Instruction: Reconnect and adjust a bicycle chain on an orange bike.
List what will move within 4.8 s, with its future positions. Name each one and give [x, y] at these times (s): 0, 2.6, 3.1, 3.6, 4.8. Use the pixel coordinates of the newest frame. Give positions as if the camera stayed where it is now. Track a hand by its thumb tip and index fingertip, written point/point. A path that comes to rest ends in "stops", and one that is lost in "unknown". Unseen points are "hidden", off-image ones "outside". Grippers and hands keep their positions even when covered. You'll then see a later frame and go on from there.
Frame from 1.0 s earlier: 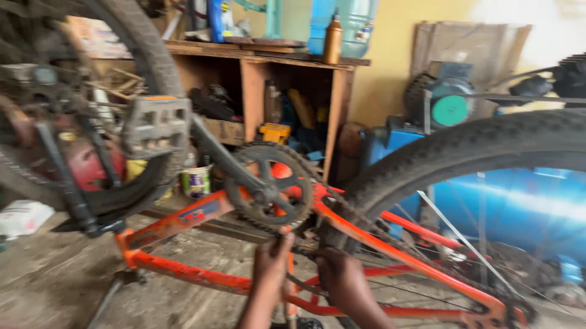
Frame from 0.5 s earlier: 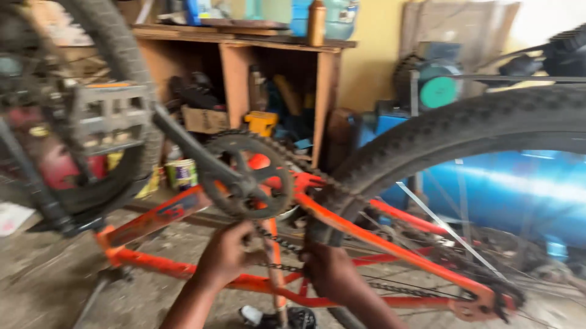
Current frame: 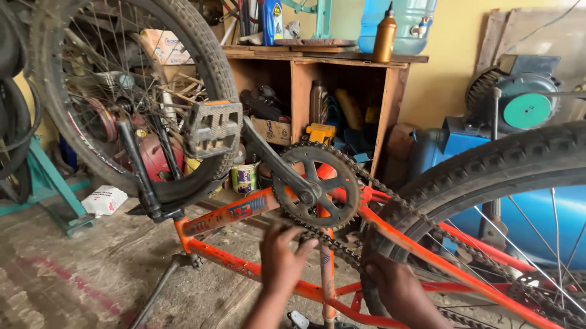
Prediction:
bicycle chain: [355, 168] [366, 167] [372, 162] [373, 179] [378, 166]
left hand: [321, 242]/[306, 235] [269, 188]/[272, 183] [276, 193]/[278, 188] [272, 195]/[274, 197] [268, 198]/[277, 194]
right hand: [369, 267]/[367, 263] [422, 295]/[422, 280] [403, 222]/[398, 206] outside/[368, 301] [380, 294]/[367, 271]

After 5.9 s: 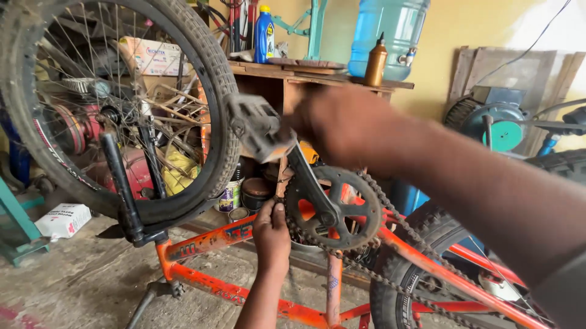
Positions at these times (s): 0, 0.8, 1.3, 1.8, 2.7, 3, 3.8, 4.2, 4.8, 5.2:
bicycle chain: [377, 190] [372, 196] [378, 196] [366, 188] [381, 194] [363, 182] [372, 184] stops
crankset with chainring and pedals: [329, 216] [324, 219] [327, 217] [319, 213] [345, 214] [323, 215] stops
left hand: [279, 204]/[284, 198] [276, 194]/[279, 187] [284, 188]/[283, 183] [283, 229]/[291, 222] [320, 242]/[328, 238] [300, 249]/[306, 247] [298, 241]/[300, 243] [300, 243]/[304, 246] [301, 242]/[301, 241] [301, 240]/[303, 241]
right hand: [310, 146]/[285, 138] [489, 199]/[467, 186] unknown

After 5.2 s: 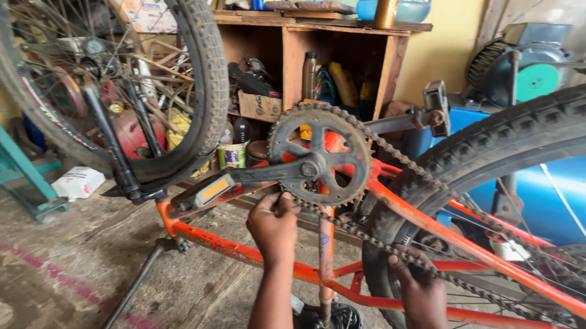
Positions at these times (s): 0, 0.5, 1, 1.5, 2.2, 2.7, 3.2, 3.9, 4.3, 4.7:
bicycle chain: [371, 134] [370, 133] [365, 130] [364, 135] [352, 136] [364, 141] [360, 136] stops
left hand: [288, 194]/[291, 195] [287, 193]/[290, 194] [281, 193]/[283, 193] [287, 195]/[290, 194] [276, 196]/[275, 198] [289, 194]/[292, 198] [287, 191]/[280, 185] [285, 198]/[288, 198] stops
right hand: [392, 260]/[397, 252] [404, 262]/[409, 252] [399, 261]/[407, 253] [397, 263]/[401, 251] [388, 259]/[392, 248] [400, 261]/[404, 251] [404, 266]/[404, 254] [400, 270]/[403, 259] [398, 263]/[402, 256] [397, 271]/[405, 260]

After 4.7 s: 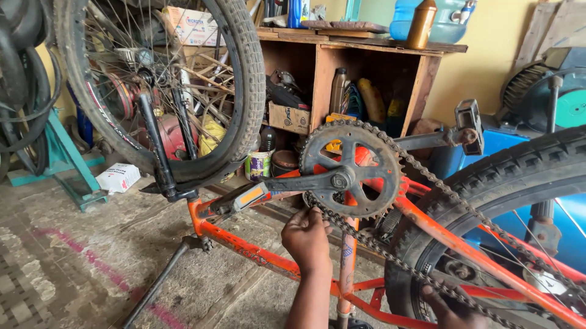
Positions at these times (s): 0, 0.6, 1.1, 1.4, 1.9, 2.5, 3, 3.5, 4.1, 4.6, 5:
left hand: [316, 208]/[319, 207] [317, 212]/[320, 208] [317, 208]/[320, 208] [319, 208]/[322, 208] [318, 207]/[320, 207] [316, 205]/[314, 199] [319, 205]/[319, 196] [319, 203]/[317, 194] [324, 207]/[313, 197] [320, 204]/[315, 194] [318, 208]/[312, 200]
right hand: [426, 293]/[435, 282] [415, 299]/[420, 289] [412, 300]/[417, 294] [413, 302]/[418, 296] [413, 301]/[419, 295] [415, 300]/[419, 295] [414, 300]/[419, 295] [410, 300]/[415, 293] [416, 302]/[418, 296] [405, 302]/[413, 294] [351, 234]/[353, 219]

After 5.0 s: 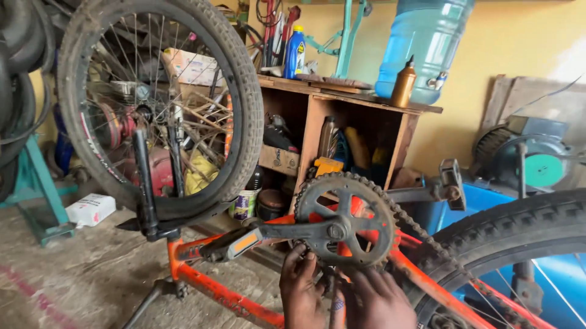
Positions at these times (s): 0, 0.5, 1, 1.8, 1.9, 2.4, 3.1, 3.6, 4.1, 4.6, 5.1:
bicycle chain: [394, 207] [390, 206] [384, 200] [382, 202] [382, 202] [382, 199] [382, 201] [398, 208] [396, 206] [389, 205] [389, 202]
left hand: [311, 256]/[304, 246] [304, 255]/[302, 244] [298, 258]/[300, 248] [294, 248]/[295, 244] [293, 249]/[295, 244] [293, 253]/[296, 243] [295, 254]/[297, 246] [299, 256]/[298, 250] [298, 259]/[293, 250] [293, 252]/[299, 244] [296, 254]/[299, 245]
right hand: [346, 286]/[348, 271] [313, 270]/[317, 261] [302, 259]/[304, 254] [302, 257]/[302, 253] [302, 256]/[303, 252] [301, 261]/[301, 255] [302, 262]/[304, 257] [314, 260]/[312, 258] [320, 261]/[317, 256] [305, 257]/[306, 252] [307, 262]/[308, 258]

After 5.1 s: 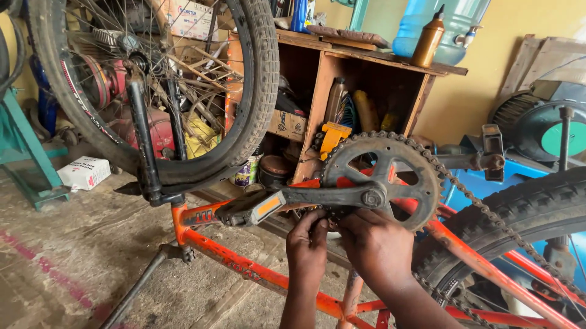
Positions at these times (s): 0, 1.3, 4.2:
bicycle chain: [440, 167] [441, 169] [386, 155]
left hand: [325, 222]/[327, 213] [325, 223]/[323, 214] [264, 2]/outside
right hand: [344, 231]/[345, 227] [342, 231]/[344, 229] outside

